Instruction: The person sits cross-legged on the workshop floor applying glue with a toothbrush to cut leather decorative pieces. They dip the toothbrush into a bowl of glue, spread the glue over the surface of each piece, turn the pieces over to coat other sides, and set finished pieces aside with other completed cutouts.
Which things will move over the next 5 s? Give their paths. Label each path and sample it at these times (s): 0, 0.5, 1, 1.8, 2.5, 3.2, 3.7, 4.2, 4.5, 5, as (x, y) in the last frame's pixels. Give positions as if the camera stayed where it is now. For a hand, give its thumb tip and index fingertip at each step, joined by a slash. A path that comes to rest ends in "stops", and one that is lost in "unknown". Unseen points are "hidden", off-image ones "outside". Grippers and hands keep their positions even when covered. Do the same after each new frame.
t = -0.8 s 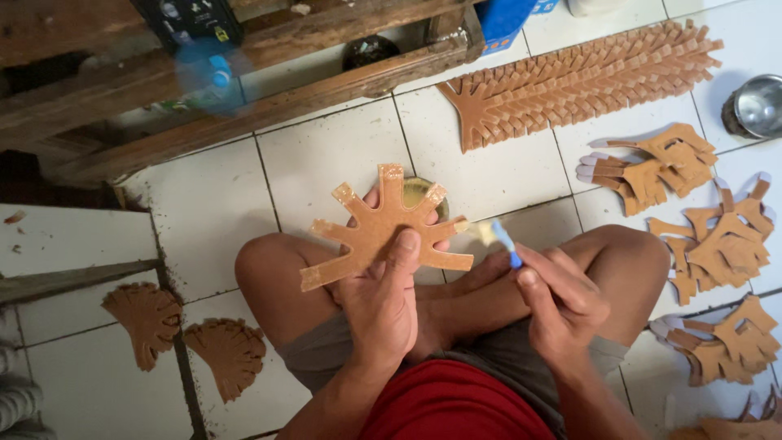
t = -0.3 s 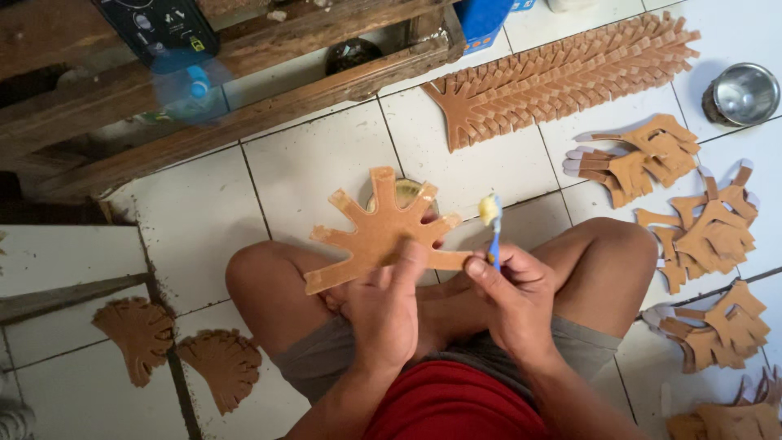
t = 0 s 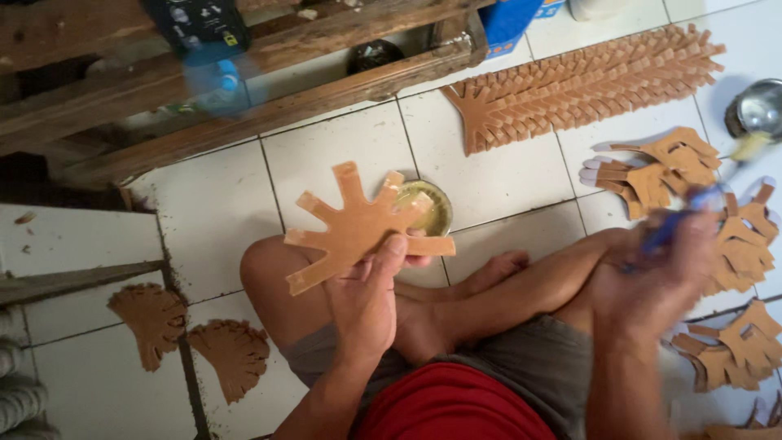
blue toothbrush: (696, 202) (494, 237) (523, 256) (657, 205) (633, 178) (631, 178) (596, 171) (429, 195) (425, 199) (427, 215)
tan fan-shaped leather cutout: (360, 229) (375, 223) (380, 217) (446, 142) (465, 110) (465, 114) (459, 109) stops
tan fan-shaped leather cutout: (149, 318) (149, 318) (149, 318) (149, 318) (149, 318) (149, 318) (149, 318) (149, 318) (146, 300) (150, 299)
left hand: (399, 242)/(402, 226) (415, 234)/(425, 222) (419, 229)/(420, 210) (443, 148)/(442, 150) (460, 112)/(458, 117) (458, 112)/(458, 115) (404, 142)/(401, 138) (209, 270)/(213, 264) (135, 316)/(114, 315) (143, 291)/(135, 307)
right hand: (688, 223)/(669, 208) (514, 259)/(509, 237) (537, 274)/(533, 250) (660, 223)/(651, 212) (635, 192)/(631, 186) (636, 191)/(633, 185) (602, 190)/(601, 184) (439, 207)/(434, 195) (435, 211)/(431, 199) (437, 226)/(434, 218)

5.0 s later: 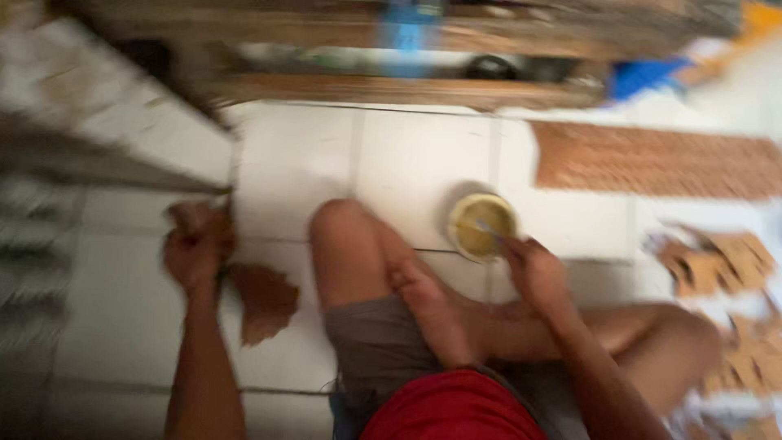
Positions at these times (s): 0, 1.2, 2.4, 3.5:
blue toothbrush: (499, 237) hidden (580, 285) (613, 298)
tan fan-shaped leather cutout: (202, 224) (213, 217) (476, 311) (500, 306)
left hand: (217, 212)/(201, 225) (190, 218)/(193, 215) (502, 300)/(509, 268) (540, 298)/(550, 274)
right hand: (506, 251)/(504, 243) (607, 248)/(598, 241) (600, 312)/(600, 284) (630, 320)/(634, 295)

